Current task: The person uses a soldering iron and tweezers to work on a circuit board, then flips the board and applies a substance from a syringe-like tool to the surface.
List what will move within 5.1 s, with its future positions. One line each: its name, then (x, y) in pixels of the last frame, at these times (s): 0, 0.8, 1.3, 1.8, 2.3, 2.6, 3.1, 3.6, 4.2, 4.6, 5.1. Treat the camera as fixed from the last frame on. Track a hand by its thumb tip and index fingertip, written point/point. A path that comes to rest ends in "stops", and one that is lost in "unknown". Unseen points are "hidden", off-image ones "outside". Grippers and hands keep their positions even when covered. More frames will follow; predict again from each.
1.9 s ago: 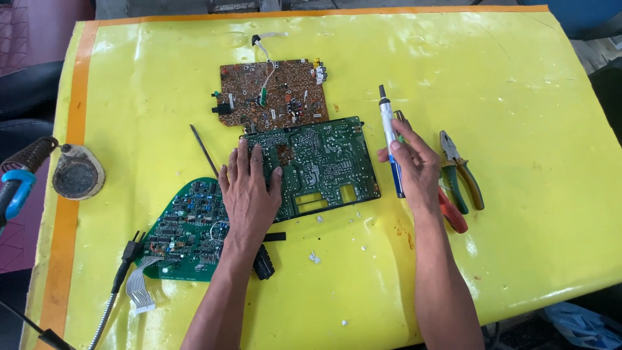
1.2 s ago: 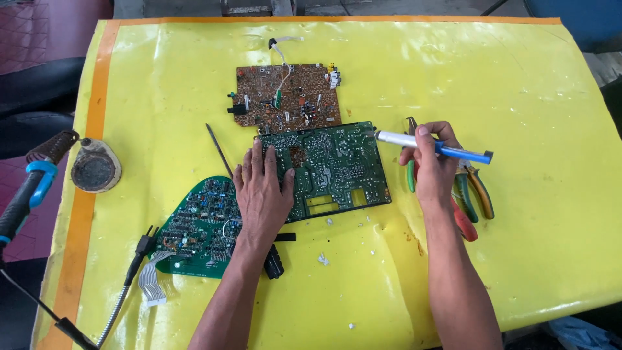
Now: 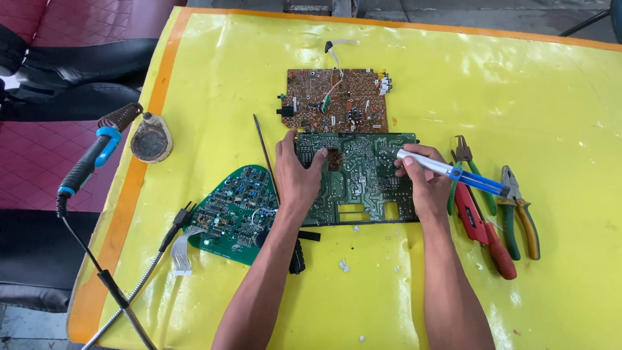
blue and silver desoldering pump: (450, 171) (449, 168) (449, 166) (447, 165) (443, 168) (443, 170) (457, 152) (450, 154) (446, 159) (455, 157) (448, 155)
long screwdriver with green and black handle: (276, 193) (267, 186) (269, 180) (271, 174) stops
left hand: (324, 149)/(294, 129) (277, 249)/(292, 231) (279, 246)/(279, 209) (276, 245)/(282, 217) (335, 150)/(302, 124) (334, 151)/(297, 126) (338, 151)/(306, 127) (338, 154)/(308, 132) (349, 157)/(336, 147) (346, 157)/(341, 148) (352, 158)/(347, 149)

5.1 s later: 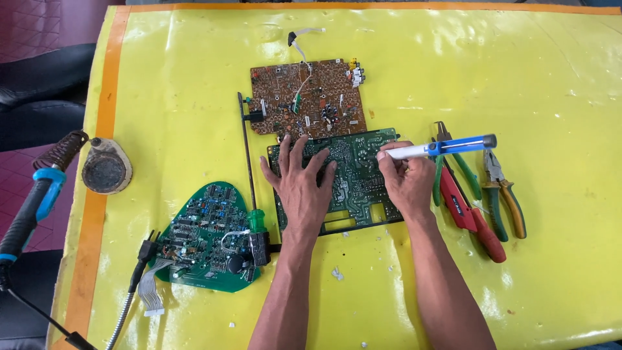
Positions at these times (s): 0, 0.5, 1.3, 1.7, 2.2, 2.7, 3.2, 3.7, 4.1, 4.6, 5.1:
blue and silver desoldering pump: (432, 149) (429, 154) (423, 155) (436, 154) (434, 155) (433, 167) (436, 154) (429, 161) (437, 160) stops
left hand: (333, 162)/(327, 153) (345, 176)/(333, 153) (343, 174)/(328, 152) (340, 169)/(324, 152) (339, 167)/(320, 153) (339, 166)/(323, 155) (339, 167)/(323, 154) (349, 173)/(330, 154) (357, 179)/(341, 160) (349, 174)/(336, 155) (354, 174)/(343, 158)

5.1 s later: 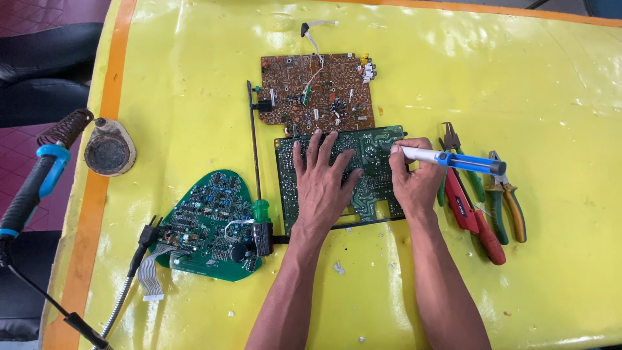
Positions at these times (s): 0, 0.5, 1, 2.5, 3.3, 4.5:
blue and silver desoldering pump: (444, 158) (439, 160) (440, 162) (414, 171) (413, 168) (419, 168)
left hand: (361, 170)/(351, 154) (361, 171)/(350, 153) (347, 159)/(327, 144) (353, 165)/(338, 146) (354, 165)/(339, 147) (341, 183)/(324, 159)
right hand: (393, 146)/(394, 145) (390, 147)/(392, 145) (391, 146)/(391, 144) (370, 152)/(374, 139) (370, 148)/(374, 133) (369, 161)/(372, 159)

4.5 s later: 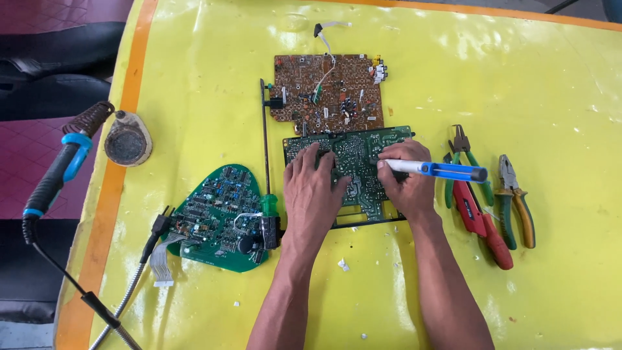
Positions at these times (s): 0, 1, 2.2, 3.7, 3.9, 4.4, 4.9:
blue and silver desoldering pump: (427, 168) (424, 172) (440, 168) (439, 169) (444, 166) (446, 168) (449, 165)
left hand: (348, 181)/(332, 157) (356, 166)/(322, 127) (309, 148)/(303, 139) (311, 151)/(305, 139) (304, 151)/(305, 140) (325, 156)/(313, 137) (322, 151)/(321, 146)
right hand: (378, 160)/(380, 158) (378, 156)/(378, 149) (392, 150)/(393, 147) (393, 149)/(395, 146) (393, 151)/(395, 150) (400, 147)/(402, 145) (402, 146)/(402, 144)

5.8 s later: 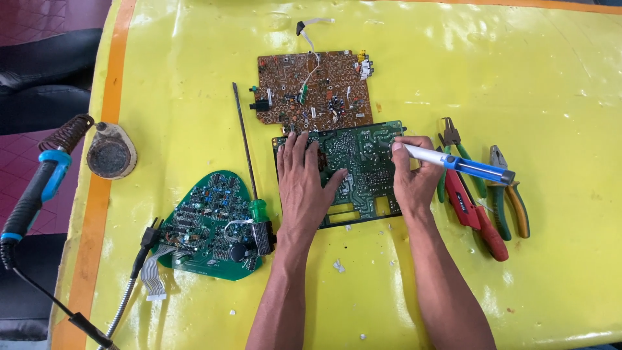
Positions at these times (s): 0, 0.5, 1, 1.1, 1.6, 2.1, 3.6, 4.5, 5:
blue and silver desoldering pump: (448, 161) (437, 162) (438, 167) (435, 164) (434, 163) (433, 166) (417, 168) (403, 174) (426, 165)
left hand: (346, 172)/(316, 145) (349, 184)/(314, 139) (342, 190)/(315, 141) (337, 189)/(315, 142) (346, 182)/(317, 143) (315, 158)/(298, 136) (345, 195)/(300, 135) (347, 198)/(305, 136) (347, 198)/(305, 136)
right hand: (396, 144)/(394, 141) (390, 142)/(392, 139) (392, 144)/(393, 141) (387, 145)/(388, 142) (388, 144)/(389, 140) (396, 141)/(397, 136) (372, 148)/(376, 137) (359, 154)/(365, 137) (372, 158)/(375, 150)

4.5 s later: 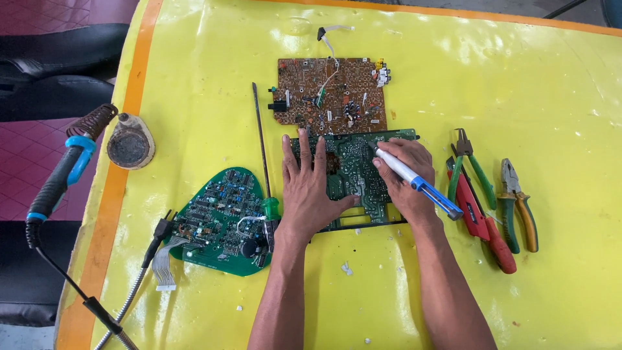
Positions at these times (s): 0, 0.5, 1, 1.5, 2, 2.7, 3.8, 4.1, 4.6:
blue and silver desoldering pump: (416, 181) (439, 173) (443, 166) (440, 166) (442, 165) (448, 172) (461, 168) stops
left hand: (359, 202)/(321, 139) (358, 201)/(321, 138) (348, 188)/(323, 139) (360, 189)/(325, 138) (353, 189)/(326, 143) (350, 184)/(328, 144) (354, 186)/(329, 144) (353, 189)/(328, 145) (360, 193)/(329, 143)
right hand: (374, 159)/(380, 143) (386, 164)/(389, 156) (387, 170)/(388, 168) (387, 171)/(390, 173) (389, 170)/(391, 174) (398, 165)/(397, 168) (417, 153)/(414, 155) stops

